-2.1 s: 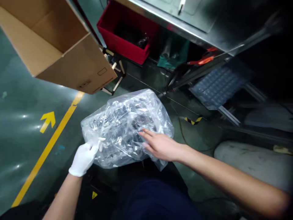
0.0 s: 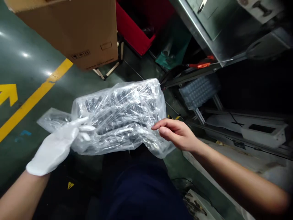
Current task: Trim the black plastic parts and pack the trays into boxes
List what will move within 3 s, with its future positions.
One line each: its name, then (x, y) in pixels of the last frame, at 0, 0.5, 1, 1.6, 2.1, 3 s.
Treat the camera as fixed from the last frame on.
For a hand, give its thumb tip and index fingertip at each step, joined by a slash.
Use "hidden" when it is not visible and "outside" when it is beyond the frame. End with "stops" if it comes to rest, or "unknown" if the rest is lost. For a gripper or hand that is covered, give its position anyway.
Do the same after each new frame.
right hand: (157, 129)/(150, 129) (102, 124)/(100, 124) (122, 115)/(121, 116) (133, 111)/(138, 116) (120, 123)/(120, 130) (133, 122)/(131, 124)

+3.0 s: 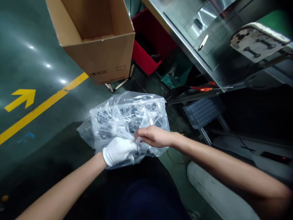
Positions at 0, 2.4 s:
left hand: (131, 147)/(136, 148) (134, 127)/(136, 129)
right hand: (141, 137)/(138, 139) (140, 130)/(138, 130)

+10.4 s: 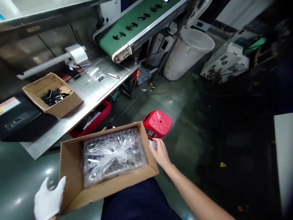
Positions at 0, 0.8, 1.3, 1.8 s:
stack of trays in clear plastic bag: (114, 156) (114, 156) (101, 163) (101, 164)
left hand: (65, 178)/(55, 176) (67, 192)/(69, 194) (65, 195)/(66, 191) (70, 192)/(67, 183)
right hand: (149, 145)/(150, 139) (129, 156)/(130, 146) (113, 154)/(114, 145) (66, 147)/(67, 146)

